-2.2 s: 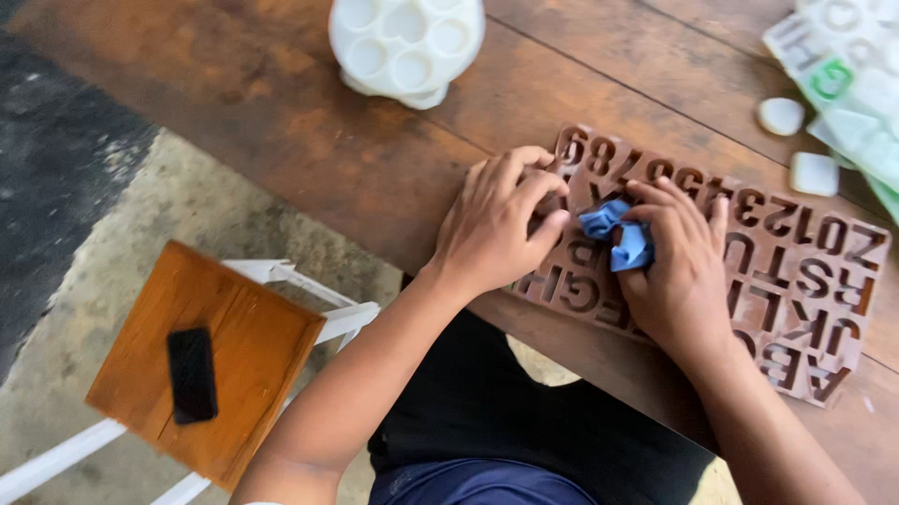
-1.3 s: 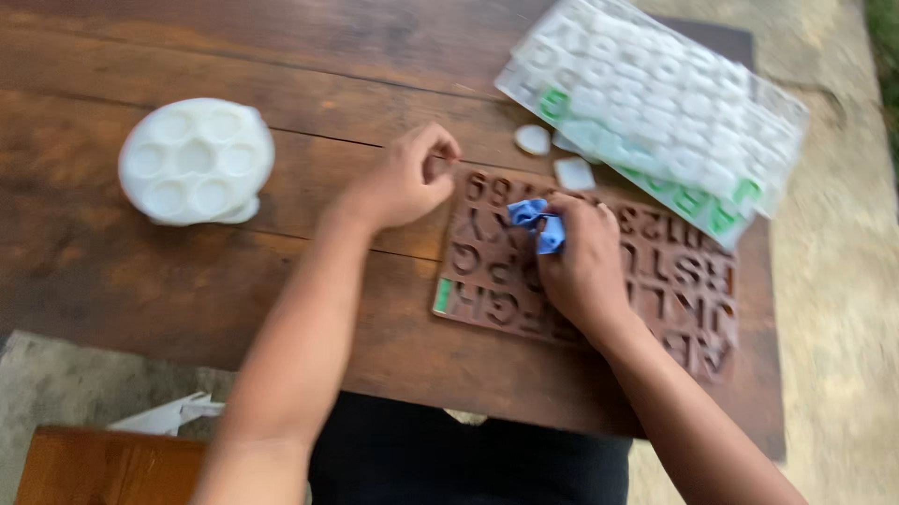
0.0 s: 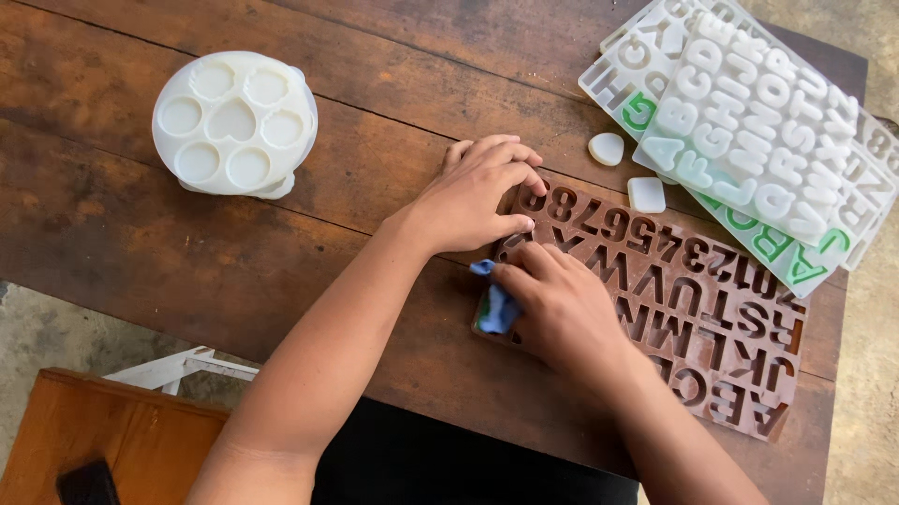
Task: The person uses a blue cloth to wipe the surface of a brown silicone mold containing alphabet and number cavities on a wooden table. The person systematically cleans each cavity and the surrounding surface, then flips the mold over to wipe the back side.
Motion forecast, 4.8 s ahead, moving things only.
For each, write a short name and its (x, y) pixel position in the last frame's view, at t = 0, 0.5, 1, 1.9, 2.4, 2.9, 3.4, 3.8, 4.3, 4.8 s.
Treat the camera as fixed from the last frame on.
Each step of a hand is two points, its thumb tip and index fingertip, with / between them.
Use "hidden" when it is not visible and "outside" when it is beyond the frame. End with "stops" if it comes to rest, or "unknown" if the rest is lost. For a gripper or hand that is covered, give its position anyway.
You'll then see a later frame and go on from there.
blue cloth: (494, 299) (491, 291) (499, 290) (521, 283) (531, 291) (504, 296) (518, 303) (542, 293) (533, 305) (603, 267)
left hand: (529, 229)/(531, 197) (529, 229)/(532, 197) (533, 228)/(536, 198) (516, 256)/(532, 191) (516, 256)/(531, 193) (516, 257)/(532, 193) (504, 268)/(535, 191) (506, 268)/(535, 191) (505, 271)/(533, 191) (563, 261)/(559, 221)
right hand: (519, 304)/(496, 277) (511, 298)/(493, 270) (518, 293)/(501, 267) (543, 300)/(532, 266) (536, 302)/(524, 286) (521, 308)/(496, 279) (546, 316)/(518, 292) (574, 304)/(544, 284) (553, 320)/(535, 296) (607, 278)/(595, 246)

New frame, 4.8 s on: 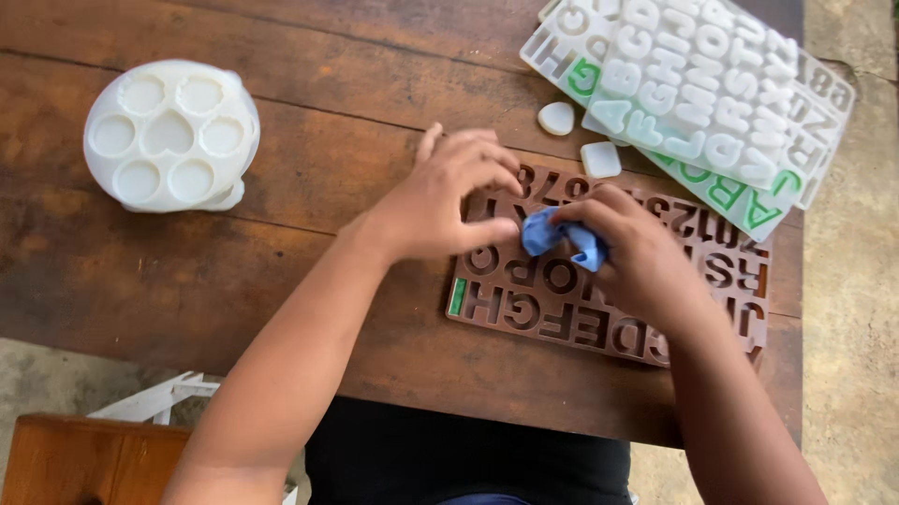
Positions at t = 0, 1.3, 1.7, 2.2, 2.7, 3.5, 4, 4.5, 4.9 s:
blue cloth: (562, 237) (567, 197) (542, 185) (601, 204) (572, 224) (581, 184) (517, 163) (574, 211) (632, 214)
left hand: (521, 236)/(514, 197) (525, 126)/(543, 153) (549, 156)/(564, 137) (585, 214)/(554, 247) (564, 186)/(539, 255) (572, 191)/(563, 223) (490, 128)/(540, 162) (582, 217)/(595, 220) (604, 231)/(588, 232)
right hand: (567, 248)/(552, 218) (606, 188)/(590, 229) (582, 219)/(570, 197) (658, 192)/(647, 186) (558, 257)/(578, 181) (644, 190)/(617, 200) (525, 236)/(521, 213) (605, 212)/(588, 198) (636, 204)/(611, 186)

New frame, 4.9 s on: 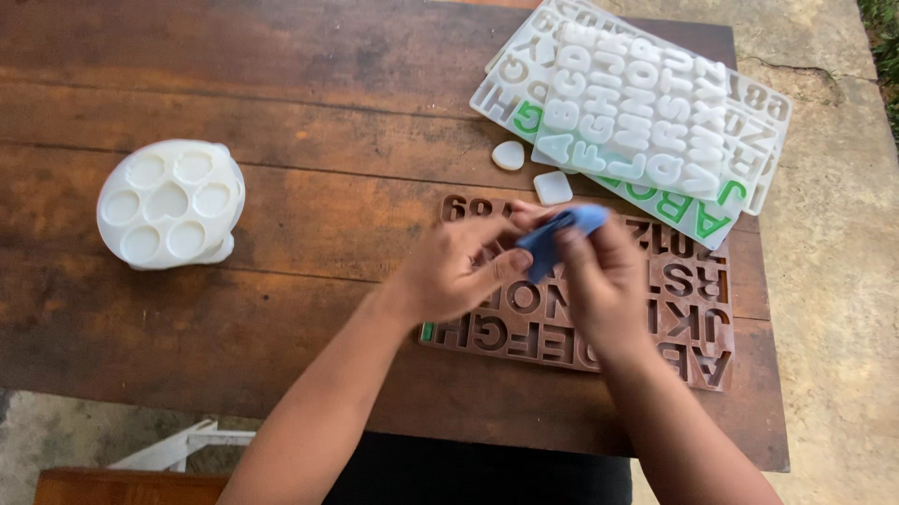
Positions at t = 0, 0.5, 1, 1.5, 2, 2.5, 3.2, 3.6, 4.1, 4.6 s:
blue cloth: (558, 236) (504, 288) (475, 292) (470, 299) (476, 299) (524, 282) (507, 291) (497, 300) (498, 295) (482, 291)
left hand: (530, 253)/(530, 255) (496, 245)/(494, 208) (503, 254)/(494, 209) (506, 257)/(497, 207) (506, 258)/(496, 209) (506, 256)/(495, 207) stops
right hand: (557, 227)/(536, 214) (497, 293)/(499, 272) (479, 299)/(483, 290) (478, 312)/(484, 303) (479, 306)/(476, 293) (512, 287)/(509, 275) (503, 302)/(502, 286) (497, 308)/(501, 298) (496, 307)/(501, 291) (488, 303)/(485, 281)

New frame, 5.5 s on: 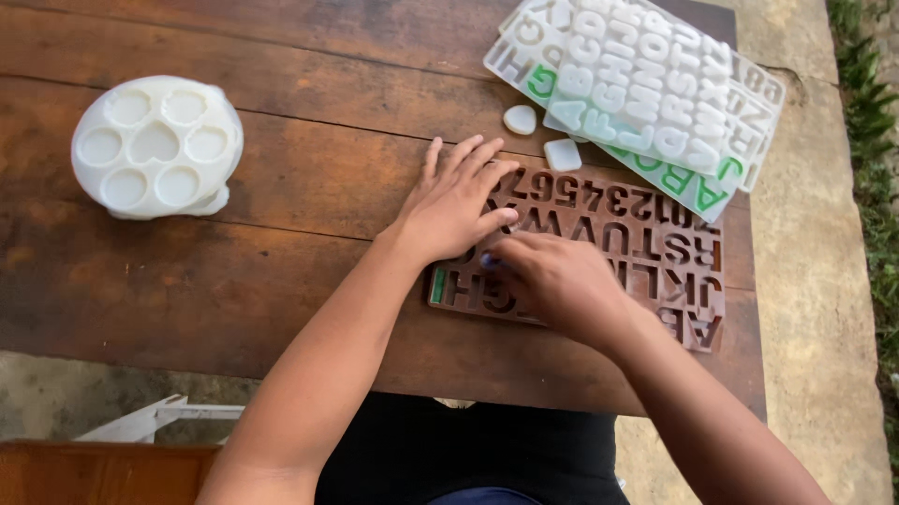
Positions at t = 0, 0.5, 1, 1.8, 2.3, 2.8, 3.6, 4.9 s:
blue cloth: (492, 261) (587, 251) (541, 245) (540, 275) (535, 249) (545, 277) (557, 262) (520, 264)
left hand: (516, 216)/(512, 169) (516, 215)/(513, 171) (527, 223)/(530, 204) (520, 225)/(525, 205) (532, 247)/(527, 207) (530, 247)/(529, 206) (527, 237)/(528, 209) (528, 232)/(531, 207)
right hand: (507, 276)/(504, 263) (581, 262)/(579, 243) (538, 255)/(545, 239) (550, 289)/(554, 277) (543, 256)/(553, 251) (541, 287)/(544, 274) (558, 264)/(556, 258) (523, 278)/(525, 262)

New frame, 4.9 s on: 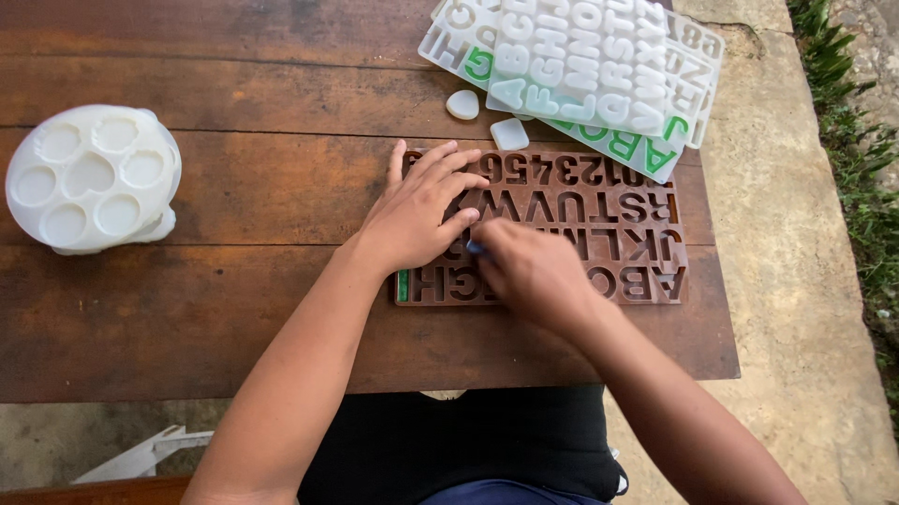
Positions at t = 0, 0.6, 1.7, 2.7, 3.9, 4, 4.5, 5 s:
blue cloth: (476, 248) (534, 229) (535, 233) (543, 245) (574, 225) (558, 224) (552, 229) (536, 222)
left hand: (480, 216)/(481, 190) (504, 239)/(504, 221) (499, 240)/(507, 221) (500, 241)/(509, 221) (502, 236)/(507, 216) (500, 236)/(508, 216) (500, 235)/(505, 215) (492, 223)/(501, 210)
right hand: (481, 262)/(482, 246) (536, 246)/(531, 220) (533, 247)/(527, 226) (543, 258)/(551, 243) (570, 232)/(567, 225) (558, 232)/(556, 225) (543, 245)/(539, 221) (533, 237)/(523, 238)

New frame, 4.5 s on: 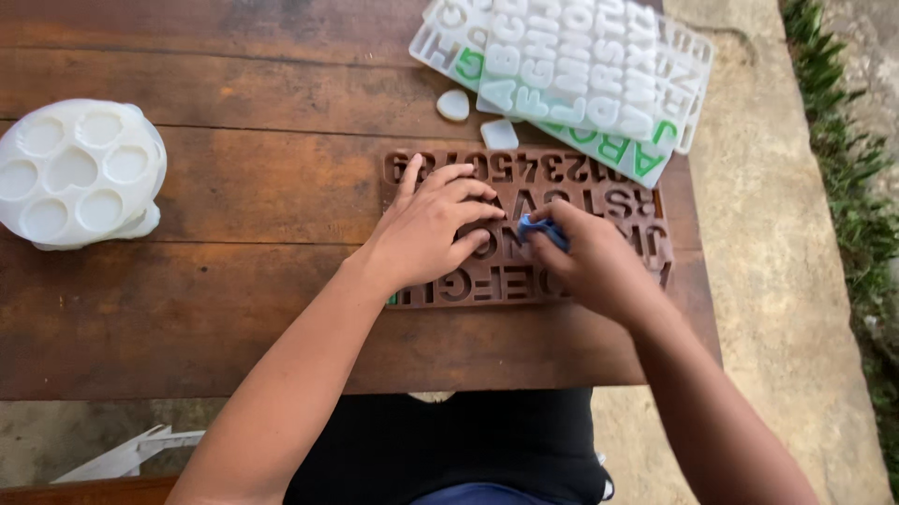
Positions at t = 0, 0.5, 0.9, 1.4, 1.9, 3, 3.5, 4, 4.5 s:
blue cloth: (541, 231) (525, 224) (552, 163) (548, 175) (614, 192) (521, 203) (522, 205) stops
brown silicone alphabet mold: (527, 229) (529, 221) (503, 199) stops
left hand: (489, 236)/(495, 216) (481, 224)/(491, 211) (456, 194)/(463, 190) (459, 183)/(459, 178) (460, 188)/(459, 177) (460, 189)/(459, 178) (507, 237)/(495, 193) (496, 229)/(492, 192) (497, 233)/(491, 194)
right hand: (531, 247)/(528, 223) (522, 239)/(512, 240) (547, 182)/(542, 154) (560, 175)/(555, 151) (651, 135)/(615, 193) (521, 212)/(513, 192) (517, 217)/(518, 195) (516, 219)/(516, 197) (512, 224)/(515, 199)

